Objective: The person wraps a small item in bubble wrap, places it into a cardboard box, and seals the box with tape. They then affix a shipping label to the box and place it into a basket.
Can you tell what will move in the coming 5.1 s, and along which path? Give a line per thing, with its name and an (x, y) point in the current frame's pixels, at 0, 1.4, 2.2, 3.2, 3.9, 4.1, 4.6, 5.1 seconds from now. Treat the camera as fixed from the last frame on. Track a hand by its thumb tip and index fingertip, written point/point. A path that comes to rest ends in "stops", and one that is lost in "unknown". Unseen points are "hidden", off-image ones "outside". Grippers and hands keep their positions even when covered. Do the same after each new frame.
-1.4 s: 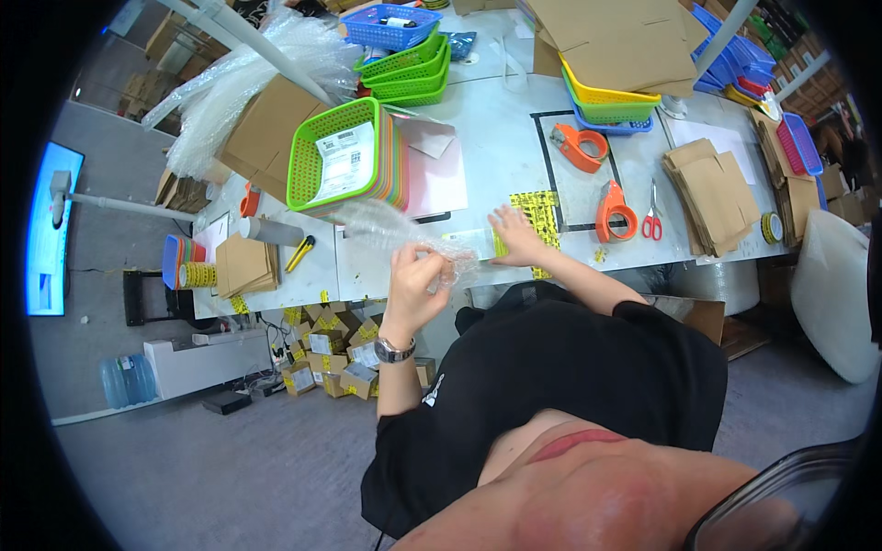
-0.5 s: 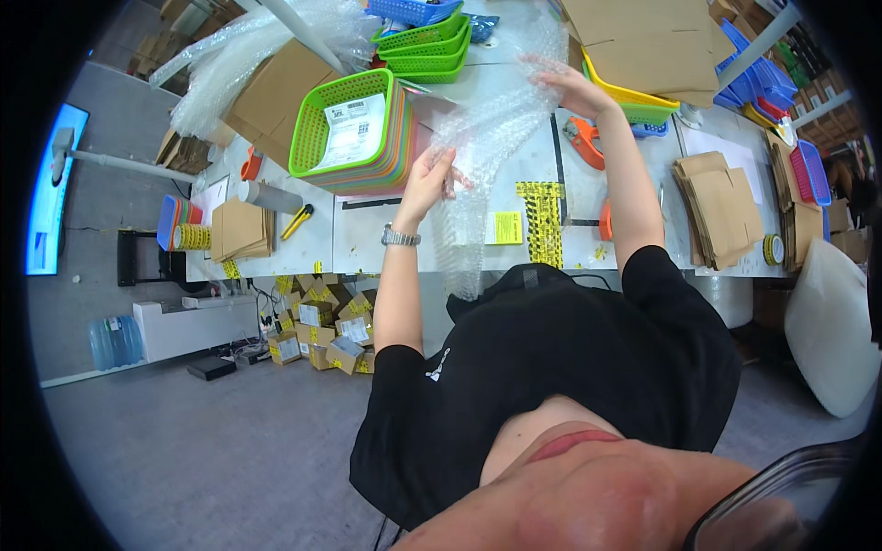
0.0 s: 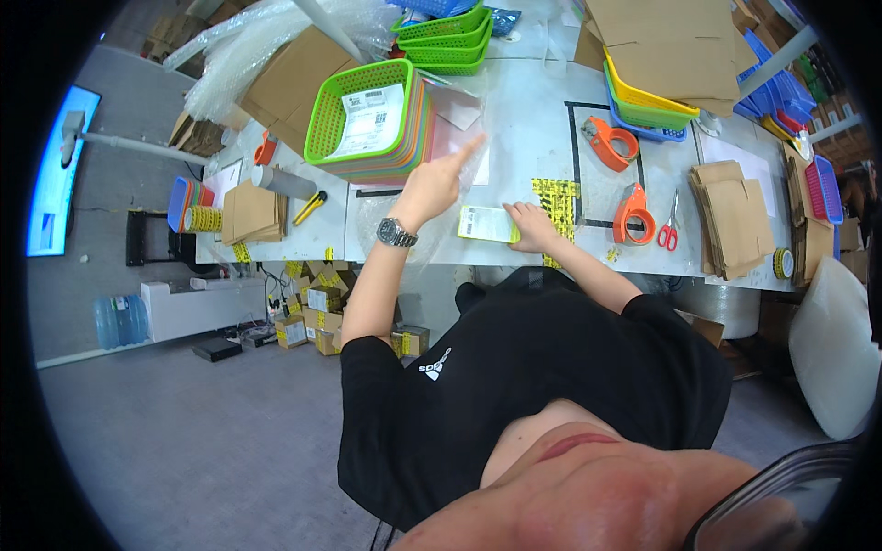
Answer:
clear bubble wrap sheet: (448, 172) (531, 174) (524, 142) (530, 157) stops
yellow-green and white product carton: (488, 225) (599, 153) (572, 71) (537, 192) stops
left hand: (458, 174)/(477, 137) (520, 138)/(526, 125) (519, 194)/(522, 175) (507, 255)/(508, 237) (501, 213)/(496, 178) (499, 213)/(497, 176) (498, 260)/(507, 240) (508, 212)/(502, 173)
right hand: (511, 246)/(510, 203) (599, 173)/(576, 155) (559, 85)/(592, 78) (559, 216)/(567, 175) (562, 216)/(570, 177) (563, 216)/(572, 175) (553, 262)/(552, 248) (554, 257)/(553, 250)

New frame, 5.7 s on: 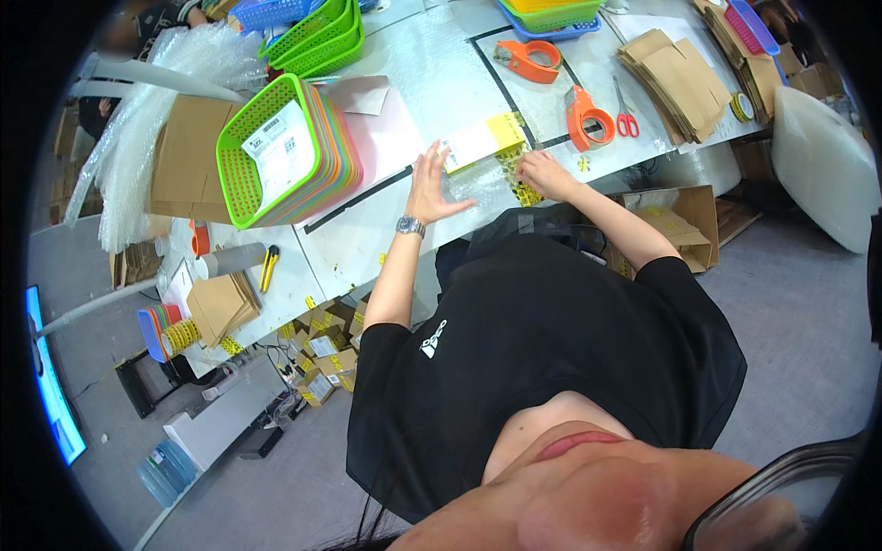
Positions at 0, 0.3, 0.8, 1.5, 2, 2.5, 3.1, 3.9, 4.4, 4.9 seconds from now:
clear bubble wrap sheet: (462, 105) (447, 106) (452, 100) (462, 102) (463, 112) (467, 146) (472, 152) (475, 178) (484, 175) (495, 151)
yellow-green and white product carton: (481, 142) (472, 140) (475, 136) (474, 140) (474, 141) (474, 172) (479, 173) (477, 186) (483, 182) (488, 155)
left hand: (472, 200)/(445, 145) (457, 176)/(451, 159) (447, 144)/(431, 132) (452, 165)/(433, 133) (444, 148)/(418, 155) (463, 135)/(470, 115) (479, 151)/(476, 138) (461, 147)/(455, 158) (475, 149)/(464, 140) (484, 189)/(471, 142)
right hand: (521, 177)/(521, 172) (503, 135)/(504, 130) (498, 125)/(493, 109) (507, 146)/(493, 112) (495, 130)/(520, 122) (496, 186)/(471, 151) (491, 175)/(469, 132) (503, 195)/(477, 165) (509, 194)/(479, 166) (495, 176)/(484, 147)

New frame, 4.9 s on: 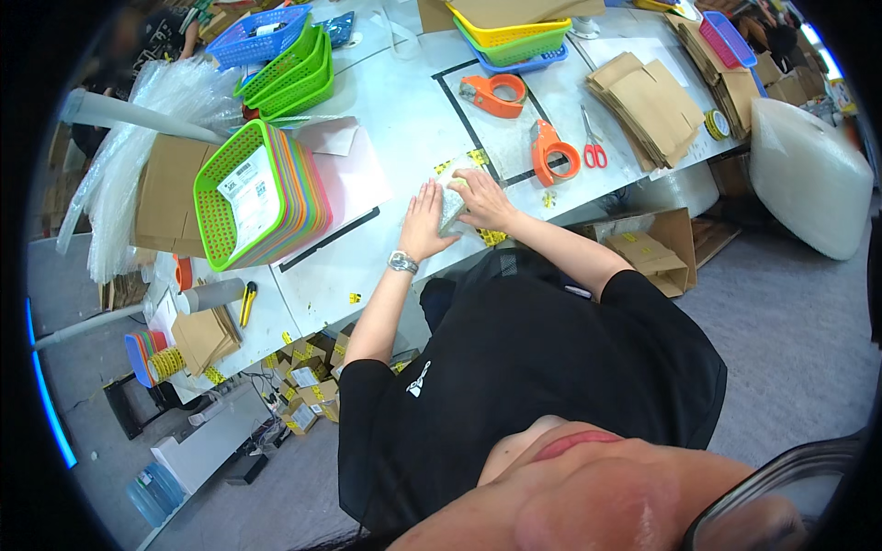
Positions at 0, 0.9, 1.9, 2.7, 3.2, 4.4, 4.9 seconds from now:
clear bubble wrap sheet: (452, 196) (445, 206) (455, 188) (449, 193) (463, 188) (450, 142) (450, 142)
yellow-green and white product carton: (452, 196) (445, 206) (455, 188) (449, 193) (463, 188) (450, 142) (450, 142)
orange dispenser with clear tape: (553, 154) (456, 172) (498, 203) (537, 171) (560, 153) stops
bundle of flattened cardboard boxes: (646, 109) (646, 109) (646, 109) (646, 109) (646, 109) (660, 107) (732, 120)
left hand: (451, 228)/(437, 182) (459, 224)/(440, 199) (462, 211)/(464, 170) (468, 211)/(481, 183) (472, 198)/(437, 169) (489, 214)/(484, 204) (563, 187)/(560, 182)
right hand: (461, 215)/(448, 187) (462, 193)/(466, 149) (509, 227)/(502, 186) (541, 194)/(540, 184) (520, 190)/(539, 153) (636, 138)/(644, 104) (723, 137)/(740, 138)

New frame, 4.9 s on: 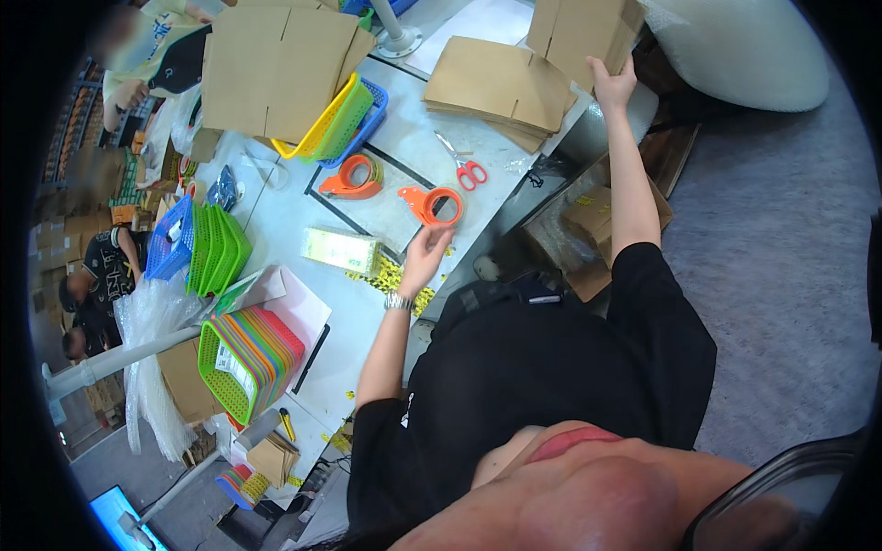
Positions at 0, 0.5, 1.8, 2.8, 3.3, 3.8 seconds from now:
brown cardboard shipping box: (496, 83) (476, 87) (307, 290) (322, 366) (333, 358) (319, 374)
bundle of flattened cardboard boxes: (582, 33) (637, 74) (494, 88) stops
left hand: (448, 233)/(447, 226) (480, 105)/(474, 117) (333, 325)/(319, 311) (326, 366)/(302, 368) (348, 376)/(340, 371) (331, 361)/(297, 381)
right hand: (588, 58)/(611, 42) (653, 129)/(673, 119) (361, 237)/(355, 207) (361, 320)/(344, 272) (352, 318)/(352, 285) (349, 350)/(319, 326)

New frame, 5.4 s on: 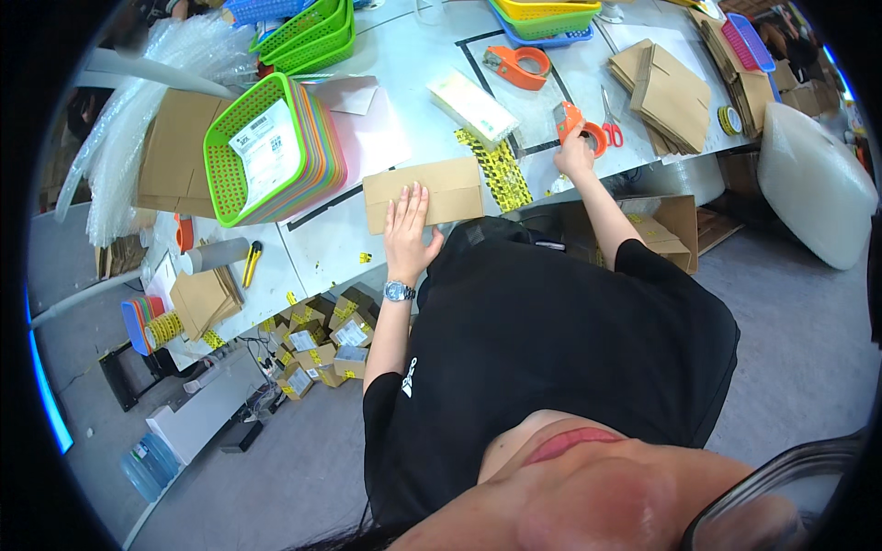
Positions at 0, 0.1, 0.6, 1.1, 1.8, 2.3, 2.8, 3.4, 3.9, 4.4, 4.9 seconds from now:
orange dispenser with clear tape: (579, 129) (581, 126) (587, 99) (581, 130) stops
orange dispenser with yellow fragile tape: (518, 66) (518, 66) (518, 66) (520, 58) (423, 188) (413, 200) (401, 204) (411, 200) (410, 197) (414, 197) (493, 165)
left hand: (431, 226)/(426, 186) (432, 222)/(426, 182) (440, 217)/(430, 180) (443, 219)/(431, 180) (407, 198)/(411, 180) (383, 178)/(402, 178) (381, 178)/(384, 177) (355, 193)/(356, 202) (386, 200)/(361, 199) (405, 214)/(368, 177) (409, 219)/(392, 183)
right hand: (565, 151)/(588, 120) (563, 148)/(591, 115) (585, 119)/(600, 89) (527, 88)/(527, 57) (467, 192)/(441, 156) (461, 196)/(433, 161) (455, 205)/(429, 164) (463, 195)/(439, 162) (460, 196)/(441, 164) (461, 198)/(441, 167) (541, 180)/(513, 145)

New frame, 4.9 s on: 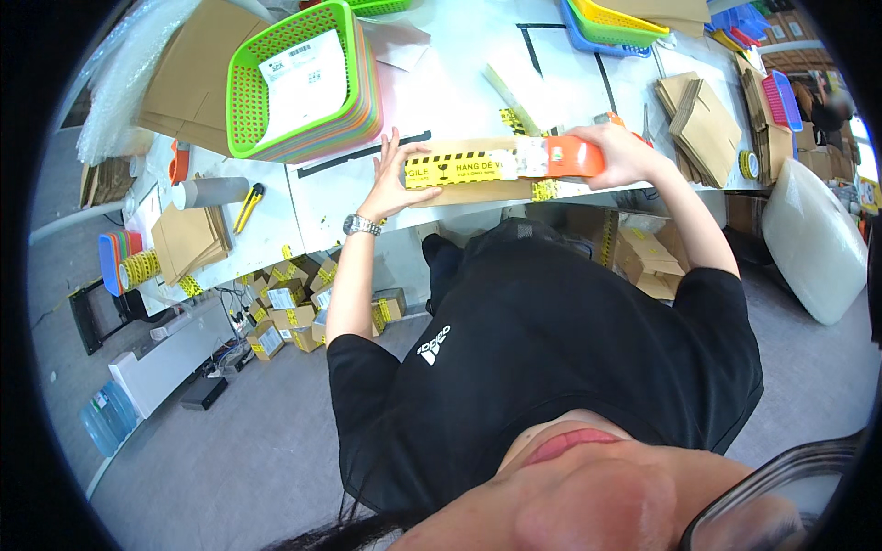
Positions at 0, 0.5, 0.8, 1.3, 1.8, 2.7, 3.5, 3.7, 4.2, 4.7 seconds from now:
orange dispenser with yellow fragile tape: (562, 157) (555, 168) (544, 172) (521, 174) (562, 139) (579, 178) (573, 193) (564, 191) (552, 190) (596, 198)
brown cardboard shipping box: (466, 171) (465, 173) (455, 162) (445, 156) (452, 170) (490, 165) stops
left hand: (438, 193)/(426, 152) (424, 193)/(415, 154) (499, 189)/(499, 148) (492, 193)/(505, 152) (421, 142)/(382, 144) (528, 139)/(524, 145) (430, 120)/(418, 127) (441, 133)/(424, 133) (490, 125)/(475, 99) (520, 163)/(508, 105)
right hand: (591, 182)/(568, 142) (579, 187)/(560, 150) (561, 193)/(547, 156) (542, 196)/(535, 172) (566, 163)/(571, 139) (586, 208)/(589, 155) (583, 220)/(582, 173) (574, 220)/(572, 175) (564, 217)/(561, 174) (569, 220)/(565, 201)

